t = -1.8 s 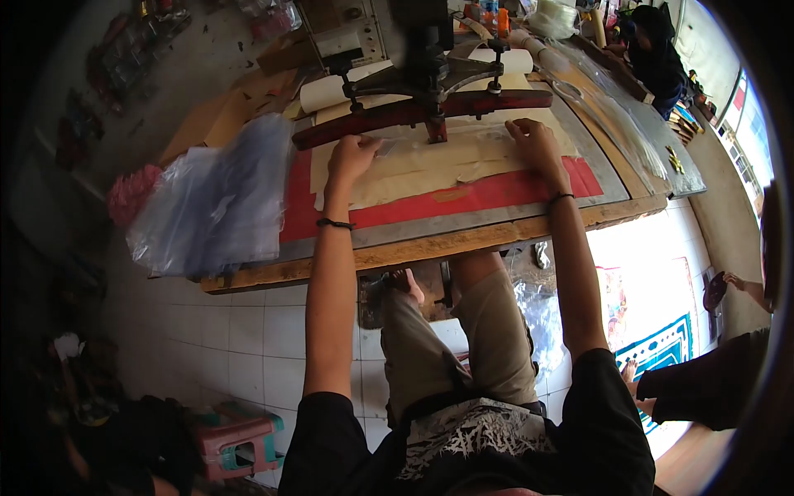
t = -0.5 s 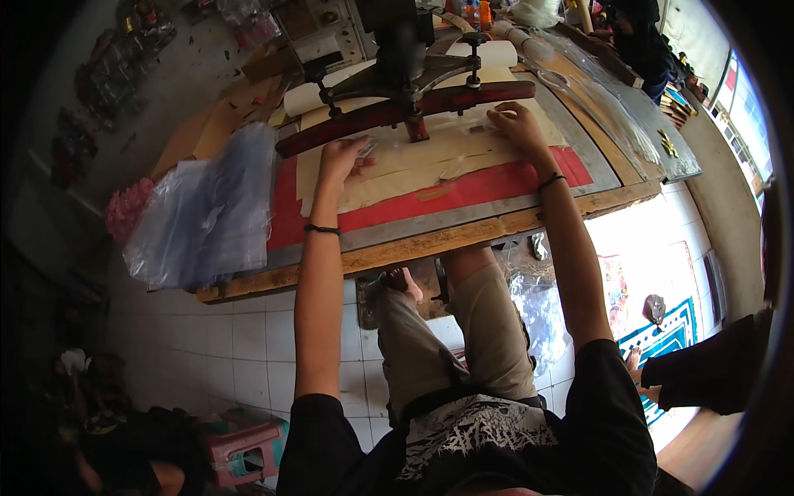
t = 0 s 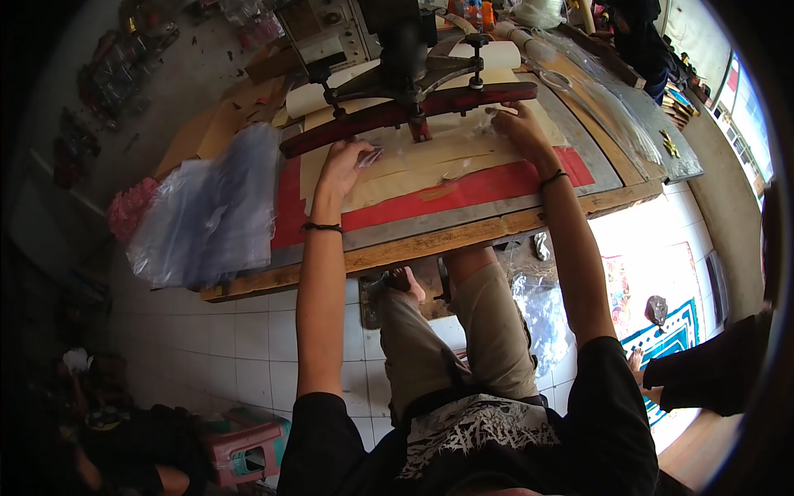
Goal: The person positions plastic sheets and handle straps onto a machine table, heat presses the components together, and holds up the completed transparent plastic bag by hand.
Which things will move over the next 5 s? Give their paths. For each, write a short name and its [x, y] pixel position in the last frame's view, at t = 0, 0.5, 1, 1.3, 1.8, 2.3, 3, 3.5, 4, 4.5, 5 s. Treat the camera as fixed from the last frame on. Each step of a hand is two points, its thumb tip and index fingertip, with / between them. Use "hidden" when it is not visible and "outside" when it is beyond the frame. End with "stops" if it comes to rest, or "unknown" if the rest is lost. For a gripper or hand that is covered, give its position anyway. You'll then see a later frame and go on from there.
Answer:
transparent plastic bag with handles: [435, 149] [440, 151] [440, 163] [439, 164] [437, 161] [441, 156] [438, 171] [442, 181] [446, 197] [444, 196] [450, 199]
left hand: [369, 144]/[365, 143] [384, 151]/[374, 138] [377, 171]/[371, 161] [376, 172]/[369, 160] [367, 161]/[375, 160] [373, 160]/[388, 147] [377, 203]/[373, 173] [385, 208]/[374, 171] [380, 250]/[366, 207] [386, 242]/[359, 196] [392, 242]/[375, 202]
right hand: [493, 115]/[497, 104] [499, 113]/[502, 105] [501, 144]/[508, 130] [502, 144]/[506, 128] [500, 145]/[502, 128] [503, 140]/[503, 127] [517, 157]/[512, 143] [525, 163]/[520, 155] [534, 202]/[528, 197] [537, 201]/[533, 192] [543, 193]/[541, 184]

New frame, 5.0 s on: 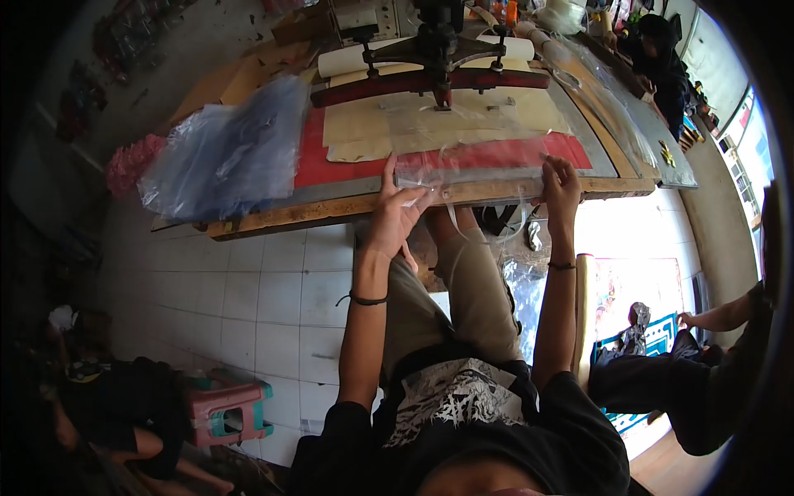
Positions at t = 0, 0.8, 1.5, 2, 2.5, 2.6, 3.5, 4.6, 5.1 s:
transparent plastic bag with handles: [466, 156] [468, 160] [483, 199] [478, 131] [464, 192] [454, 190] [447, 186] stops
left hand: [414, 184]/[399, 151] [404, 151]/[411, 141] [408, 188]/[418, 175] [381, 173]/[389, 200] [376, 133]/[380, 144] [386, 142]/[386, 140] stops
right hand: [547, 165]/[546, 158] [547, 167]/[546, 161] [573, 185]/[569, 177] [598, 112]/[592, 107] [525, 106]/[524, 100] [508, 122]/[507, 115] [506, 136]/[510, 134] stops

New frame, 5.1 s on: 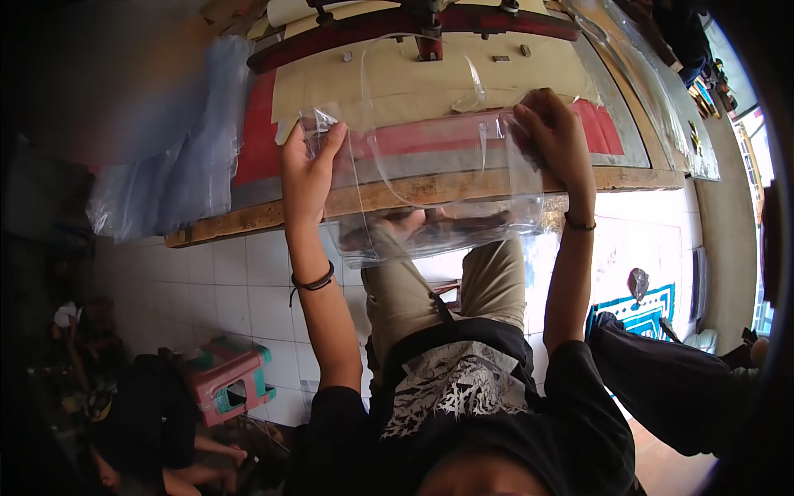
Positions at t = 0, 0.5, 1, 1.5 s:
transparent plastic bag with handles: [431, 184] [435, 177] [430, 176] [447, 184]
left hand: [341, 123]/[339, 122] [328, 120]/[335, 118] [355, 138]/[339, 116] [375, 162]/[346, 107]
right hand: [520, 107]/[524, 106] [529, 107]/[531, 106] [531, 105]/[531, 103] [549, 109]/[528, 92]

